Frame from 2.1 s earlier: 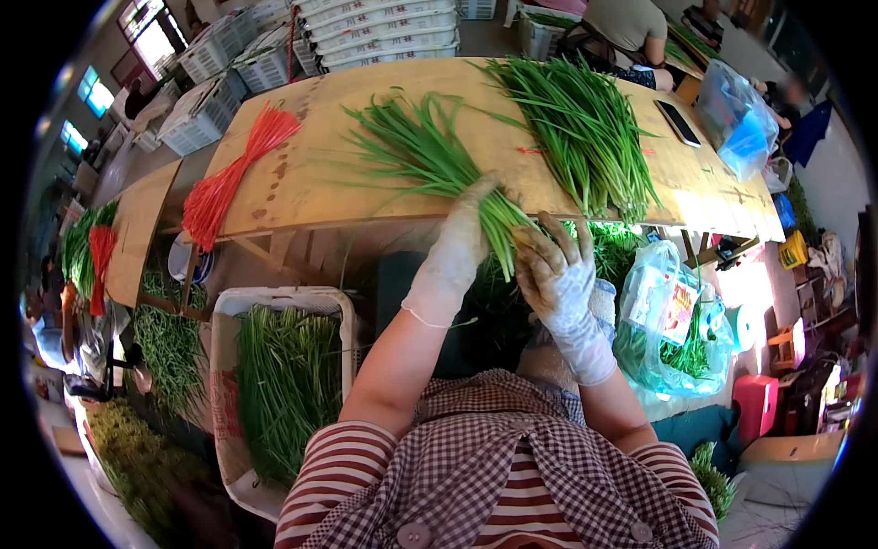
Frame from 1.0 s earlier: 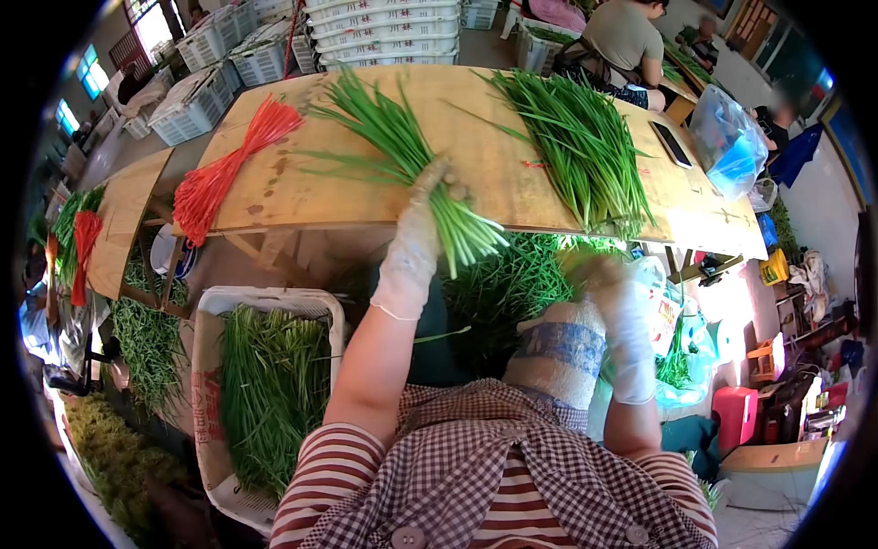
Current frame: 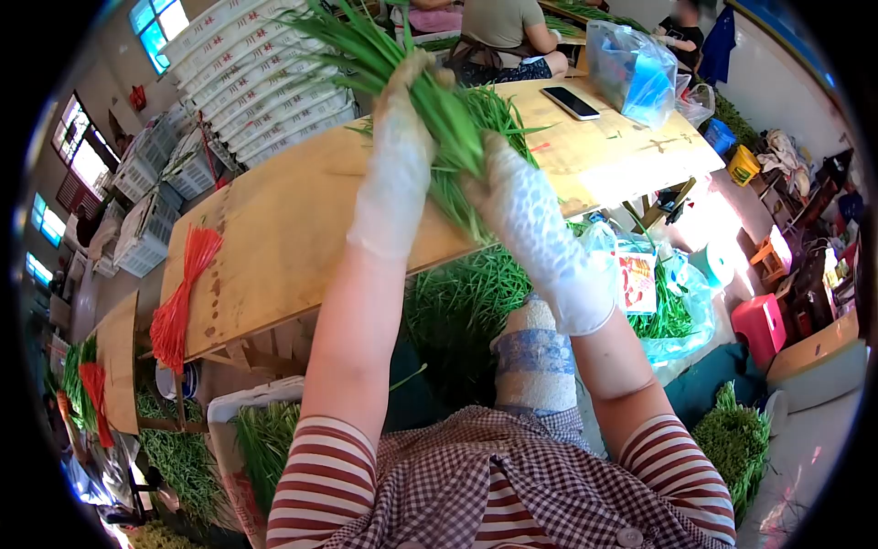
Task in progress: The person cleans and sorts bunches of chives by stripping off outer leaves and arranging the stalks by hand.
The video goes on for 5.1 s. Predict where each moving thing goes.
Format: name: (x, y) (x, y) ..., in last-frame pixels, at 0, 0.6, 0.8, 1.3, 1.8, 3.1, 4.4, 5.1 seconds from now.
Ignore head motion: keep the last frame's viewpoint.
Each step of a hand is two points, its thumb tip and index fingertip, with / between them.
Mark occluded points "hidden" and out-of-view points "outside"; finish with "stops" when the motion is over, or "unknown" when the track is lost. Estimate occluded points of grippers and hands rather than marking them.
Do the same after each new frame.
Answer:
small bunch of green chives: (416, 85) (469, 147) (464, 156) hidden hidden hidden hidden hidden
large bunch of green chives: hidden hidden hidden hidden (304, 458) (281, 474) (287, 320) (322, 325)
single chive leaf: (407, 377) (407, 377) (407, 377) (380, 396) hidden hidden hidden hidden
left hand: (416, 56)/(426, 58) (512, 158)/(510, 149) (497, 146)/(497, 129) (336, 461)/(312, 456) (323, 451)/(292, 453) (294, 472)/(253, 468) (311, 424)/(338, 398) (373, 424)/(377, 388)
right hand: (471, 182)/(489, 146) (537, 166)/(545, 165) (572, 164)/(572, 150) (428, 419)/(425, 402) (431, 329)/(427, 305) (286, 458)/(277, 435) (337, 349)/(347, 323) (339, 258)/(337, 240)

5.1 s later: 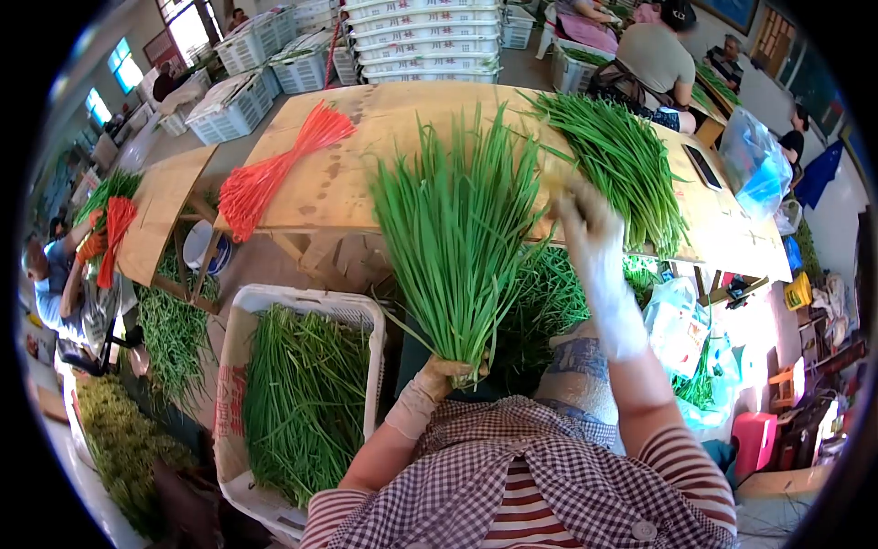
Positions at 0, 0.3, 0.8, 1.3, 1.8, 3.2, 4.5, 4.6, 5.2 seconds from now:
large bunch of green chives: (457, 254) (454, 249) (454, 252) (459, 250) (452, 242) (480, 245) (488, 43) (462, 50) (529, 179)
left hand: (467, 372)/(480, 338) (465, 372)/(472, 341) (462, 376)/(470, 344) (469, 371)/(477, 340) (462, 373)/(473, 342) (517, 382)/(499, 344) (536, 28)/(519, 5) (499, 20)/outside (437, 45)/(441, 83)
right hand: (558, 197)/(556, 181) (491, 116)/(502, 127) unknown

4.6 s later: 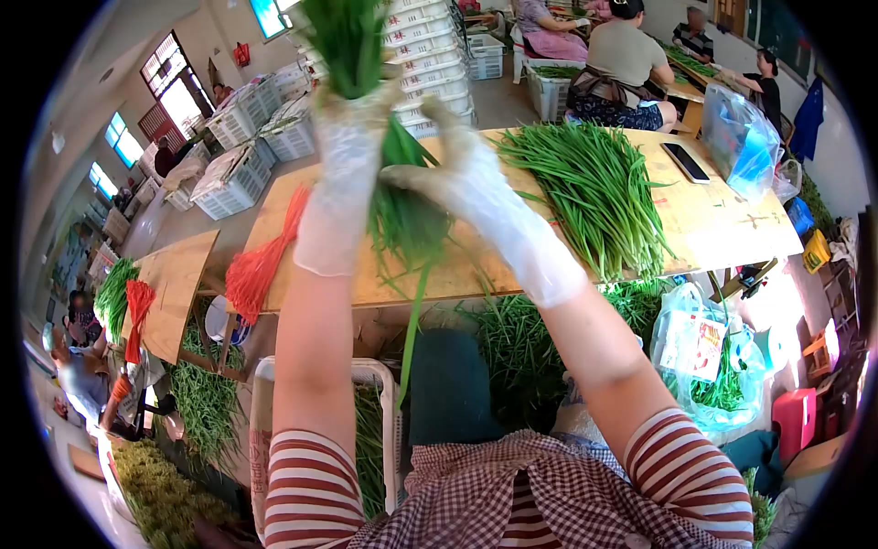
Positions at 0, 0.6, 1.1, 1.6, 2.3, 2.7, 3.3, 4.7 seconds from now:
large bunch of green chives: (381, 137) (426, 280) (507, 389) (512, 379) (485, 384) (481, 391) (439, 388) (444, 387)
left hand: (408, 96)/(393, 73) (296, 204)/(313, 233) (468, 336)/(477, 332) (418, 349)/(422, 374) (377, 373)/(384, 382) (391, 383)/(395, 388) (393, 389)/(404, 364) (336, 349)/(344, 360)
right hand: (402, 167)/(430, 118) (540, 344)/(535, 310) (607, 388)/(596, 384) (602, 396)/(586, 382) (614, 366)/(607, 364) (550, 392)/(544, 379) (548, 389)/(536, 378) (564, 348)/(566, 314)

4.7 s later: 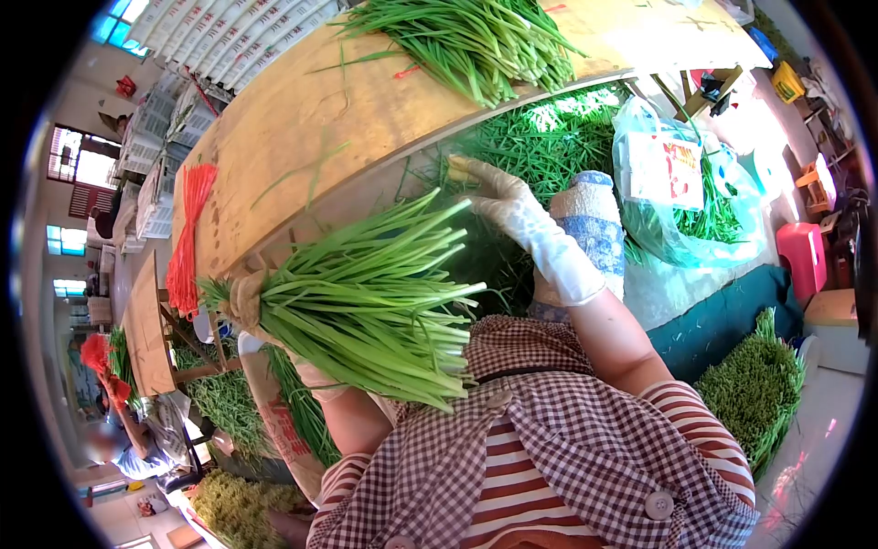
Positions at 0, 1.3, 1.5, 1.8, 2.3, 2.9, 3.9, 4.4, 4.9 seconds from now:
large bunch of green chives: (350, 295) (344, 274) (349, 283) (323, 299) (340, 290) (337, 288) (358, 285) (354, 286) (351, 277)
left hand: (225, 305)/(237, 313) (227, 300)/(249, 311) (233, 299)/(250, 315) (210, 318)/(218, 312) (230, 304)/(244, 314) (313, 297)/(283, 276) (237, 293)/(245, 293) (238, 283)/(253, 290) (223, 295)/(241, 309)
right hand: (464, 204)/(455, 162) (437, 269)/(430, 252) (433, 293)/(424, 271) (528, 235)/(519, 218) (436, 249)/(428, 248) (436, 249)/(425, 209) (474, 244)/(468, 234) (485, 223)/(479, 215) (467, 264)/(457, 261)

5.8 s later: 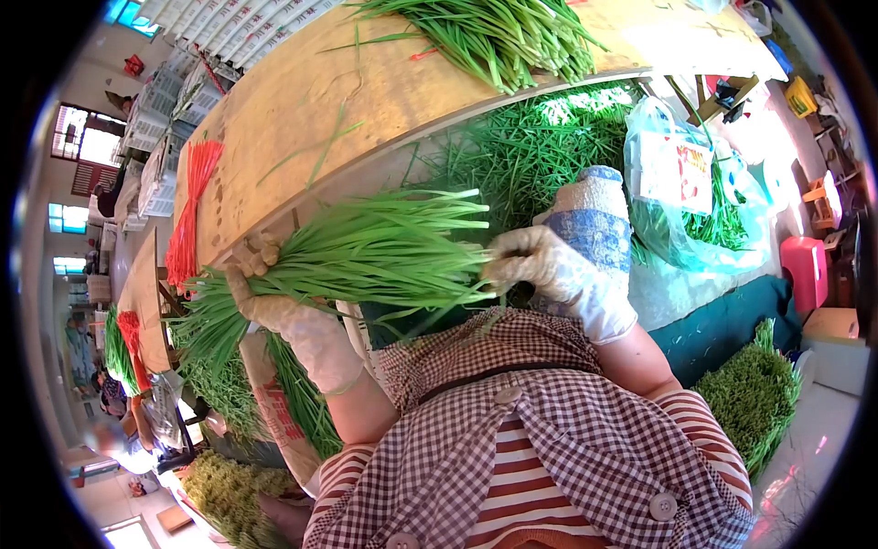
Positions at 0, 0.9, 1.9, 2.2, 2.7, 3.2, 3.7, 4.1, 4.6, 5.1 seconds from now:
large bunch of green chives: (354, 257) (336, 235) (340, 215) (335, 207) (328, 197) (320, 155) (277, 275) (307, 280) (326, 276) (298, 295)
left hand: (229, 267)/(250, 280) (235, 265)/(247, 270) (229, 259)/(241, 254) (220, 262)/(231, 255) (208, 257)/(215, 232) (180, 203)/(191, 192) (146, 282)/(156, 282) (177, 253)/(180, 231) (262, 286)/(277, 251) (182, 285)/(171, 271)
right hand: (492, 263)/(486, 264) (528, 205)/(524, 191) (539, 170)/(529, 171) (477, 239)/(471, 200) (482, 250)/(480, 207) (430, 223)/(418, 205) (529, 201)/(525, 182) (413, 254)/(399, 237) (474, 223)/(467, 235) (482, 247)/(469, 232)

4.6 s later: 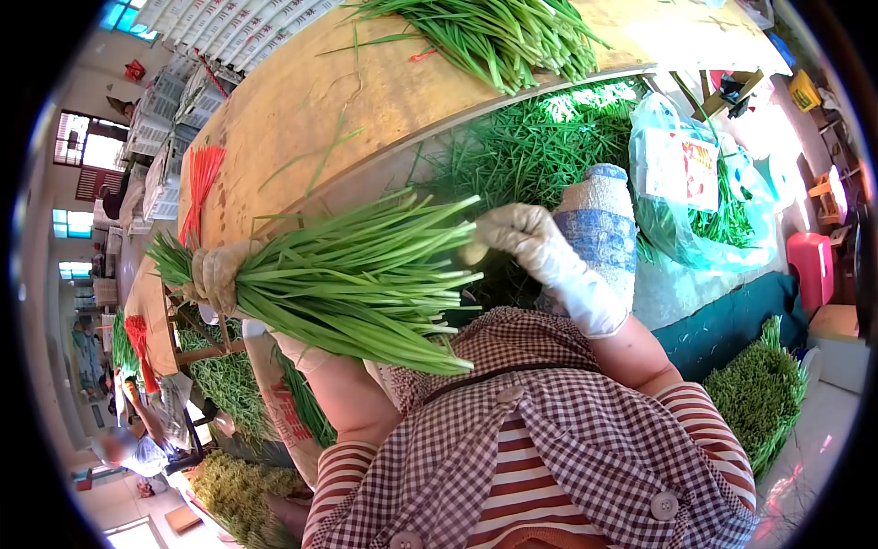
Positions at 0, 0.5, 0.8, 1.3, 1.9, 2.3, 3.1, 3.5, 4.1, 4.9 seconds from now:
large bunch of green chives: (329, 281) (302, 301) (301, 308) (305, 299) (313, 306) (313, 308) (310, 252) (321, 246) (329, 247) (334, 245)
left hand: (266, 293)/(280, 258) (186, 294)/(175, 282) (185, 296)/(176, 286) (185, 297)/(181, 293) (185, 297)/(189, 301) (173, 300)/(180, 305) (202, 284)/(219, 294) (206, 286)/(219, 296) (210, 277)/(228, 292) (209, 276)/(230, 288)
right hand: (476, 228)/(469, 240) (485, 251)/(471, 236) (455, 264)/(440, 262) (449, 261)/(446, 248) (409, 241)/(395, 226) (492, 194)/(493, 160) (479, 238)/(464, 229) (435, 280)/(431, 262) (439, 250)/(432, 238) (439, 263)/(422, 233)

